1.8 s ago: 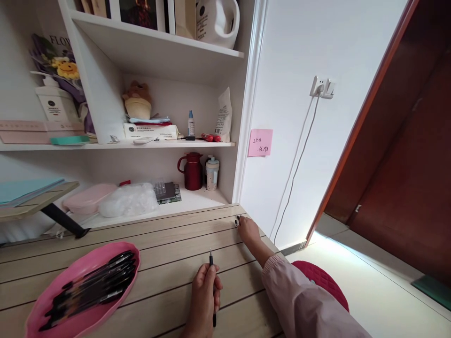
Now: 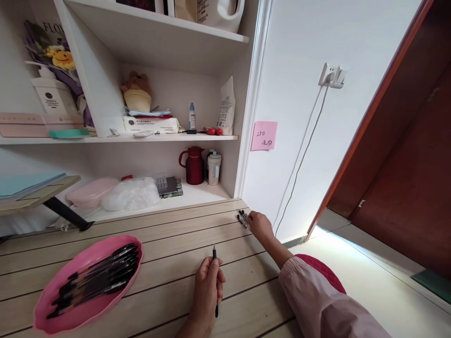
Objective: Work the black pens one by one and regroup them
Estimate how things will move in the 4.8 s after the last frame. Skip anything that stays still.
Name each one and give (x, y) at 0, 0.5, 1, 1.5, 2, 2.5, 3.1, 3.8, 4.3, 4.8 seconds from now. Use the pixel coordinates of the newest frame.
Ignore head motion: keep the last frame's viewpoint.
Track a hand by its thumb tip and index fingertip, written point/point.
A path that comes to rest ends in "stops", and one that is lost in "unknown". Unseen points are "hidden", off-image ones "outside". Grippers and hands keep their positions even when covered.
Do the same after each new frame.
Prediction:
black pen: (216, 281) (216, 281) (216, 280) (216, 280) (216, 280) (211, 267) (239, 222) (240, 221) stops
left hand: (221, 261)/(221, 268) (220, 261)/(222, 267) (221, 261)/(222, 267) (220, 261)/(223, 266) (221, 261)/(222, 267) (209, 255)/(211, 254) (209, 254)/(215, 248) (214, 256)/(216, 252) (197, 253)/(194, 246) unknown
right hand: (249, 220)/(249, 222) (245, 225)/(247, 225) (246, 224)/(248, 224) (245, 222)/(247, 223) (252, 217)/(253, 221) (223, 253)/(226, 264) (244, 232)/(244, 234) (245, 230)/(246, 232) (231, 283)/(230, 279) (237, 269)/(235, 264)

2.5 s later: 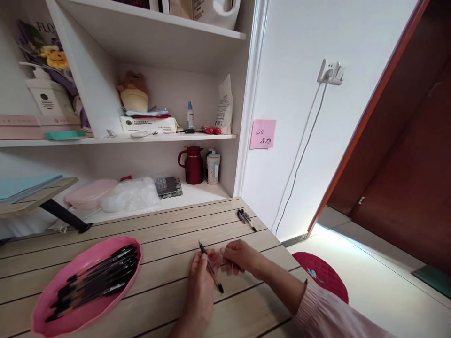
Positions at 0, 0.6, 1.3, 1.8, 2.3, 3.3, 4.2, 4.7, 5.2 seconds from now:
black pen: (211, 268) (238, 222) stops
black and clear pen cap: hidden hidden hidden hidden hidden (220, 246) (232, 217) stops
left hand: (208, 255)/(210, 254) (209, 254)/(214, 248) (213, 256)/(216, 252) (197, 254)/(193, 247) unknown
right hand: (223, 253)/(226, 264) (244, 232)/(245, 234) (245, 230)/(246, 231) (231, 283)/(230, 279) (237, 268)/(235, 264) (221, 237)/(217, 246) (235, 222)/(236, 221) stops

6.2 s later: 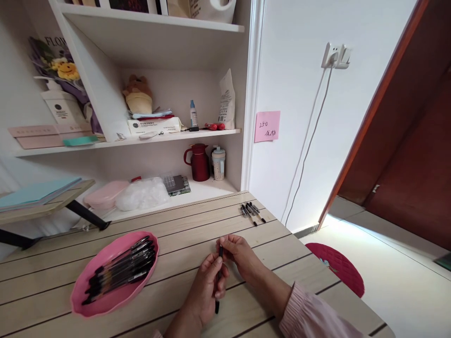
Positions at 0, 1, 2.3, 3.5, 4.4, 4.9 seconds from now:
black pen: (219, 279) (217, 282) (217, 278) (207, 264) (240, 215) (242, 214)
left hand: (223, 258)/(224, 264) (223, 257)/(224, 259) (224, 260)/(227, 261) (208, 252)/(205, 250) (207, 251)/(211, 243) (209, 251)/(211, 244)
right hand: (222, 237)/(221, 247) (221, 242)/(219, 250) (252, 223)/(251, 225) (219, 282)/(223, 284) (247, 225)/(249, 227) (248, 225)/(249, 224)

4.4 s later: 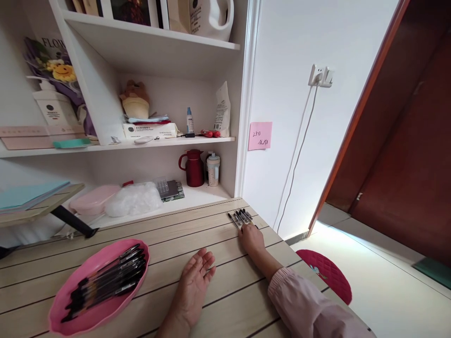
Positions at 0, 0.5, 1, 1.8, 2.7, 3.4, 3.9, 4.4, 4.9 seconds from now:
black pen: hidden hidden hidden hidden hidden hidden hidden (195, 273) (211, 292)
black and clear pen cap: hidden hidden hidden hidden hidden hidden hidden (199, 247) (227, 236)
right hand: (241, 232)/(242, 234) (241, 232)/(243, 231) (241, 231)/(243, 229) (244, 230)/(245, 229) (219, 278)/(217, 274) (241, 231)/(244, 231) (242, 233)/(244, 229) (213, 244)/(203, 249) (222, 236)/(218, 236)

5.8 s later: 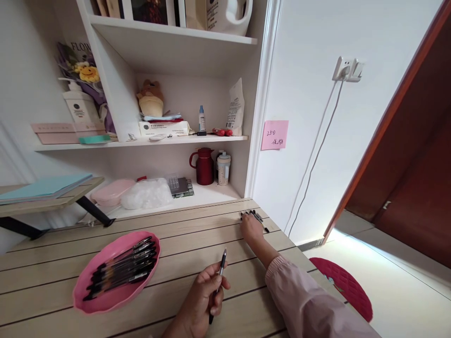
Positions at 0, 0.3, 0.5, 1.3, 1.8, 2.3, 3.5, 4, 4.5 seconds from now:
right hand: (244, 223)/(244, 221) (252, 223)/(251, 224) (247, 226)/(249, 227) (221, 243)/(222, 256) (222, 245)/(221, 253) (223, 245)/(223, 255) (229, 242)/(226, 243) (241, 246)/(239, 247) (250, 231)/(251, 234)

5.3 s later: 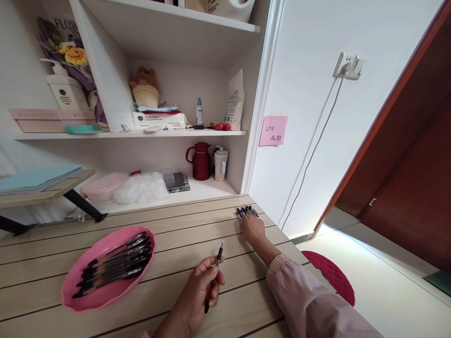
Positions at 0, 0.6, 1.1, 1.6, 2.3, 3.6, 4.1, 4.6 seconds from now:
black pen: (214, 277) (202, 263) (226, 222) (237, 219) (238, 218) hidden hidden hidden
black pen: hidden hidden hidden hidden hidden (180, 269) (206, 274) (199, 282)
black and clear pen cap: hidden hidden hidden hidden hidden (192, 239) (217, 241) (241, 211)
left hand: (220, 268)/(223, 260) (207, 257)/(203, 249) (204, 254)/(204, 243) (208, 255)/(208, 247) (209, 257)/(209, 249) (187, 255)/(187, 253) (212, 270)/(216, 259) (206, 266)/(210, 257)
right hand: (243, 224)/(244, 225) (212, 281)/(216, 286) (235, 235)/(233, 237) (241, 228)/(242, 229) (242, 228)/(243, 226) (205, 253)/(202, 260) (215, 240)/(215, 250) (243, 217)/(242, 217)

